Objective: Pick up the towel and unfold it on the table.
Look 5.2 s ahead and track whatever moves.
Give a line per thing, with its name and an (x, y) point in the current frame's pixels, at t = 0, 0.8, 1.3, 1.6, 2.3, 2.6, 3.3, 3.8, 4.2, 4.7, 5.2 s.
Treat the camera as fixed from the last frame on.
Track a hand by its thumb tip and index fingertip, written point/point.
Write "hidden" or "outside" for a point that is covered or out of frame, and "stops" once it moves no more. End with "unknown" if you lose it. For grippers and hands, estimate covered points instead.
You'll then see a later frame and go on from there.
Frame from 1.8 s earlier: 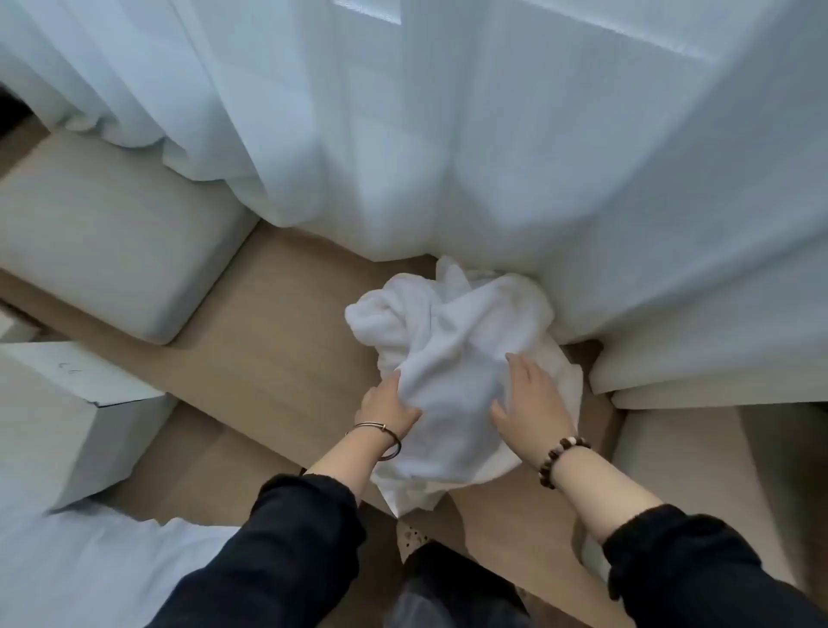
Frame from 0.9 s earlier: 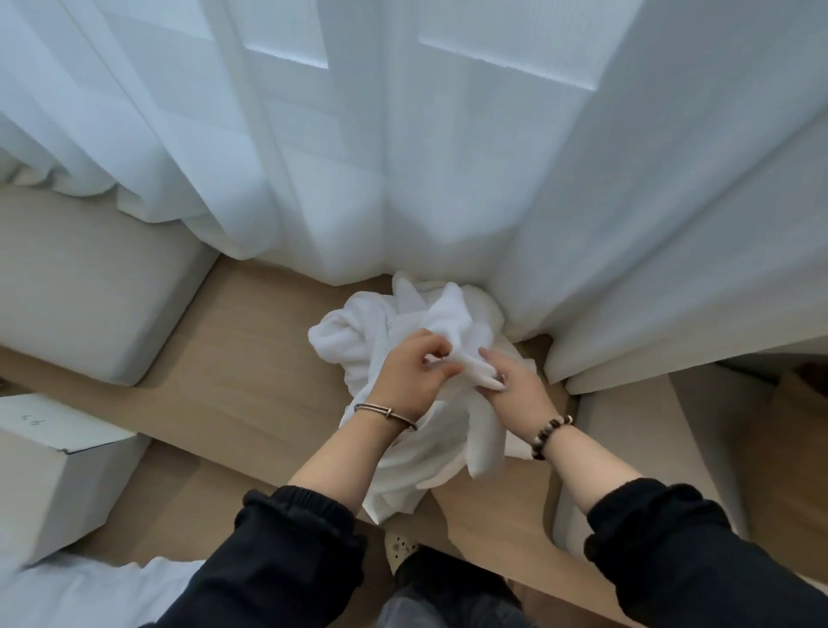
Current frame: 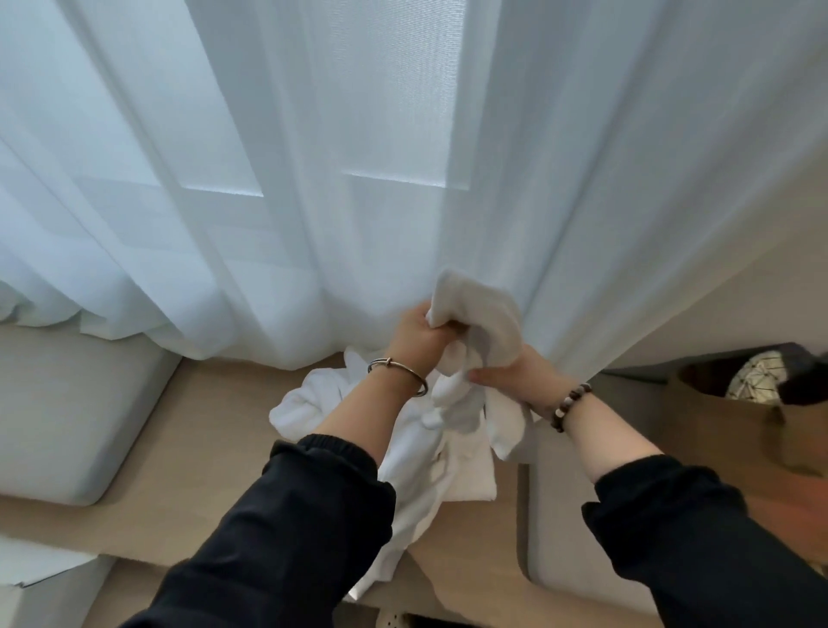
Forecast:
white towel: (463, 375) (726, 448) outside hidden hidden hidden hidden outside outside hidden outside
left hand: (460, 328)/(463, 322) (737, 485)/(710, 459) outside outside unknown
right hand: (459, 378)/(462, 344) (743, 408)/(765, 410) outside unknown

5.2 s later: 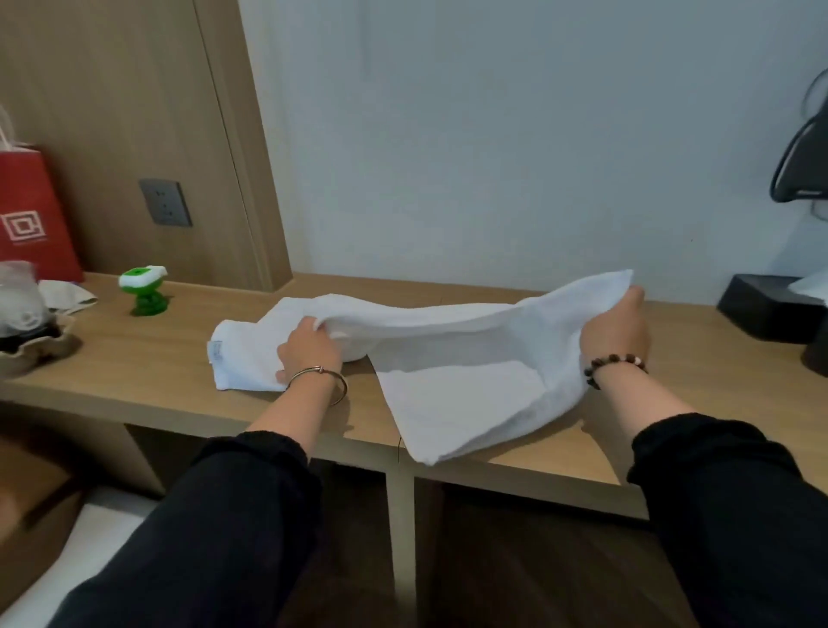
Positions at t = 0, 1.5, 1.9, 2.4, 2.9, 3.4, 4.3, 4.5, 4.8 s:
white towel: (433, 352) (425, 357) (421, 341) (416, 353) (400, 340) (397, 344) (387, 345) stops
left hand: (310, 327)/(315, 325) (413, 394)/(419, 350) (399, 366)/(397, 346) (411, 374)/(409, 336) (413, 376)/(403, 338) (413, 380)/(408, 350) (390, 379)/(392, 374) (399, 379)/(409, 355) (403, 381)/(411, 354)
right hand: (612, 323)/(620, 297) (560, 355)/(554, 356) (563, 259)/(550, 254) (528, 395)/(557, 390) (539, 298)/(540, 299) (535, 334)/(540, 347) (521, 337)/(527, 348) (526, 343)/(524, 346) (523, 360)/(533, 372)

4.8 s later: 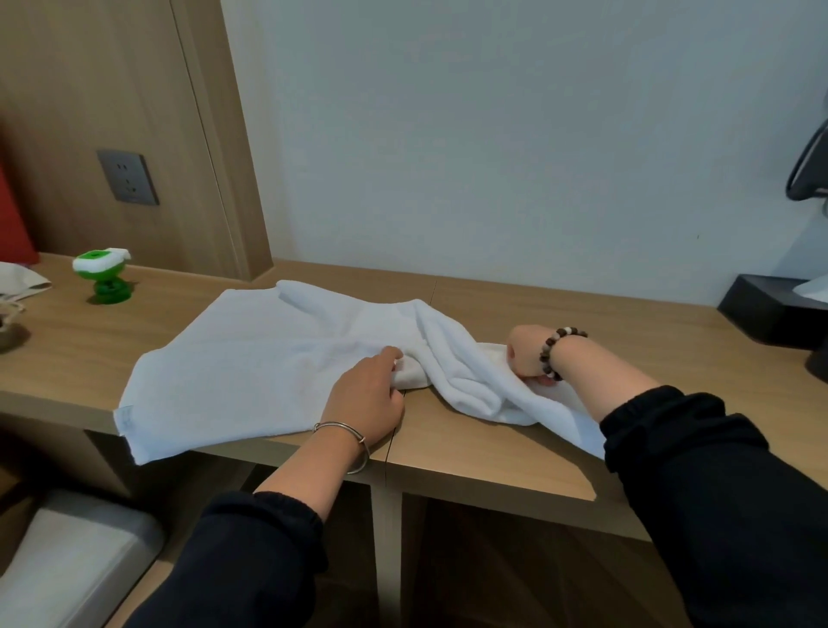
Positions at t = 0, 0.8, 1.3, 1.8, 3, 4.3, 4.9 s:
white towel: (375, 344) (372, 346) (375, 350) (367, 350) (396, 372) (443, 382) (440, 373)
left hand: (392, 384)/(400, 354) (377, 377)/(386, 382) (426, 392)/(430, 353) (387, 383)/(401, 358) (423, 380)/(414, 410) (462, 377)/(443, 340) (467, 371)/(443, 347)
right hand: (521, 363)/(532, 377) (513, 310)/(505, 294) (534, 377)/(526, 376) (536, 342)/(566, 358) (612, 382)/(618, 403) (514, 352)/(524, 340) (508, 355)/(515, 335)

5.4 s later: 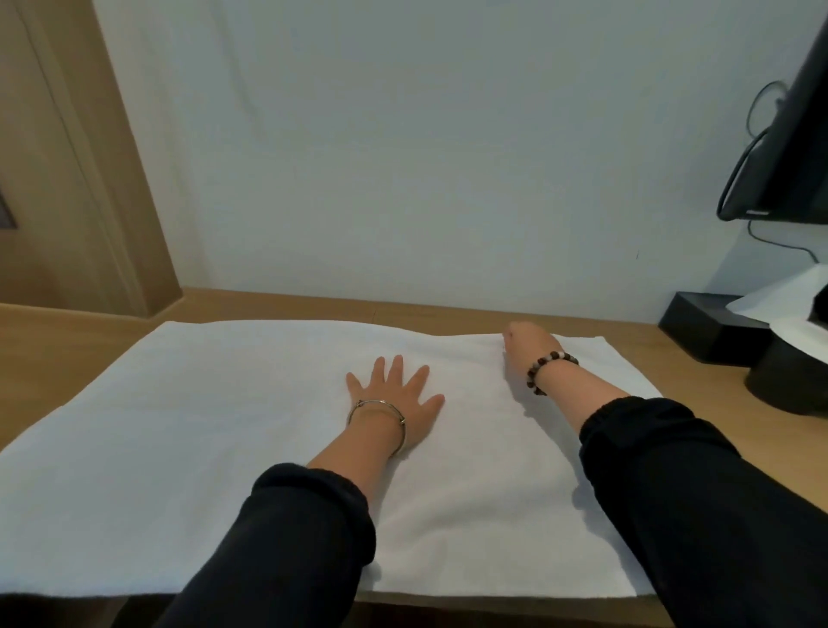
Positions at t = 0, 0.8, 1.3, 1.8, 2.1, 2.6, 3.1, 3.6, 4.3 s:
white towel: (375, 434) (386, 432) (387, 430) (389, 430) (390, 431) (407, 429) (434, 422) (418, 425) (422, 423)
left hand: (437, 395)/(422, 362) (438, 389)/(427, 357) (437, 388)/(419, 356) (438, 387)/(422, 355) (438, 387)/(422, 355) (362, 382)/(363, 352) (364, 410)/(358, 381) (288, 376)/(272, 350) (261, 340)/(248, 322)
right hand: (520, 342)/(515, 354) (477, 348)/(485, 332) (461, 362)/(476, 343) (544, 352)/(568, 341) (499, 347)/(504, 331) (468, 360)/(481, 343) (398, 350)/(411, 335) (369, 370)/(379, 350) (378, 368)/(391, 342)

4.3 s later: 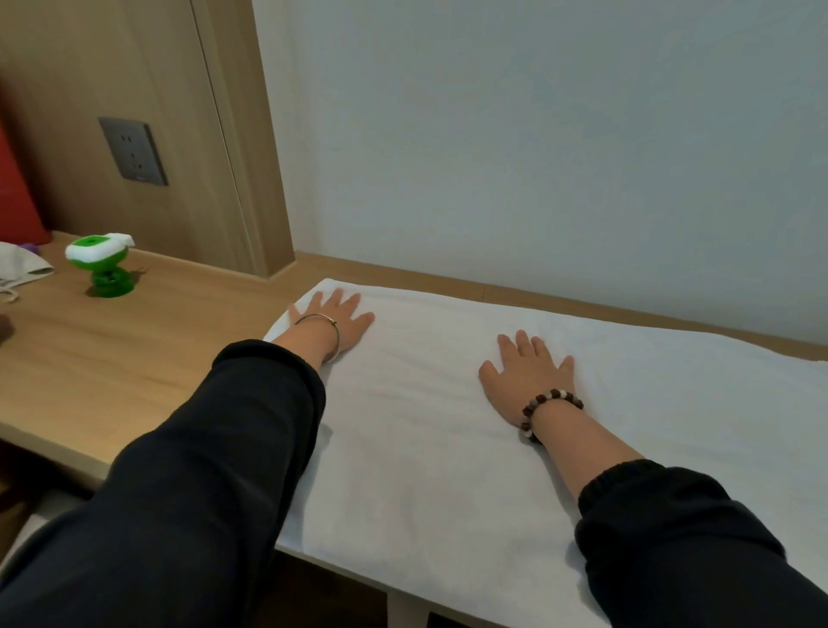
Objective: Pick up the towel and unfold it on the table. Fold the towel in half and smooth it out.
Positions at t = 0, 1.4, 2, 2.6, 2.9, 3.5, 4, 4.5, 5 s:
white towel: (530, 427) (518, 425) (551, 424) (621, 451) (570, 494) (527, 497) (515, 482) (524, 493) (521, 492)
left hand: (367, 312)/(355, 292) (232, 381)/(212, 393) (299, 325)/(287, 339) (474, 442)/(494, 405) (439, 397)/(431, 384) (459, 403)/(465, 366) (468, 409)/(477, 370) (470, 408)/(476, 366) (469, 405)/(472, 363)
right hand: (489, 360)/(502, 332) (429, 411)/(443, 371) (433, 403)/(440, 366) (589, 393)/(589, 397) (532, 421)/(566, 443) (589, 337)/(590, 339) (556, 324)/(556, 327) (660, 327)/(642, 328) (605, 342)/(600, 339)

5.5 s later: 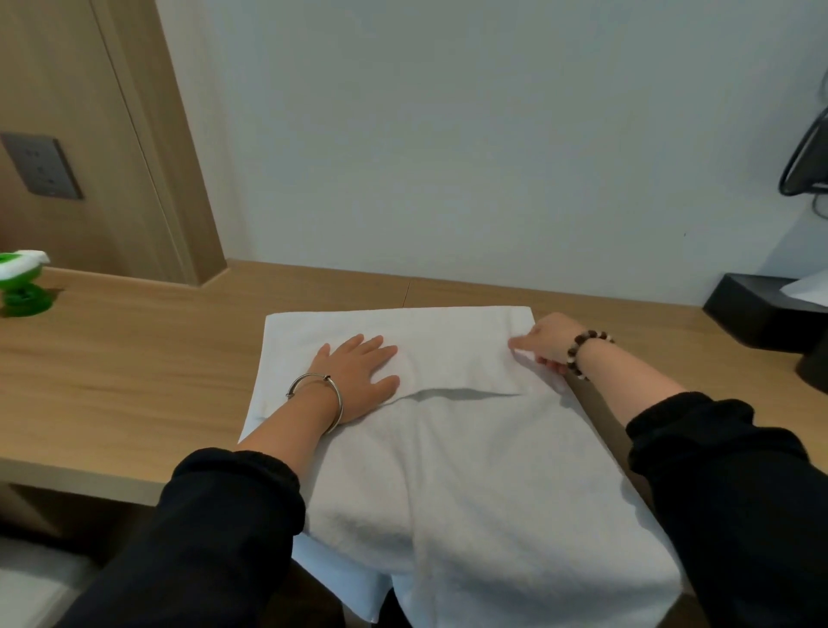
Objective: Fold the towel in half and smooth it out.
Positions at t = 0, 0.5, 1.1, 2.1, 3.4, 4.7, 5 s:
white towel: (446, 447) (432, 455) (436, 457) (438, 381) (447, 415) (454, 390) (461, 407)
left hand: (394, 376)/(394, 342) (370, 373)/(377, 344) (378, 441)/(372, 370) (382, 320)/(388, 310) (321, 262)/(344, 245) (348, 329)/(378, 300) (315, 371)/(370, 330)
right hand: (511, 338)/(533, 361) (428, 369)/(440, 342) (417, 409)/(437, 362) (468, 330)/(463, 304) (554, 250)/(532, 247) (557, 326)/(527, 305) (618, 388)/(572, 340)

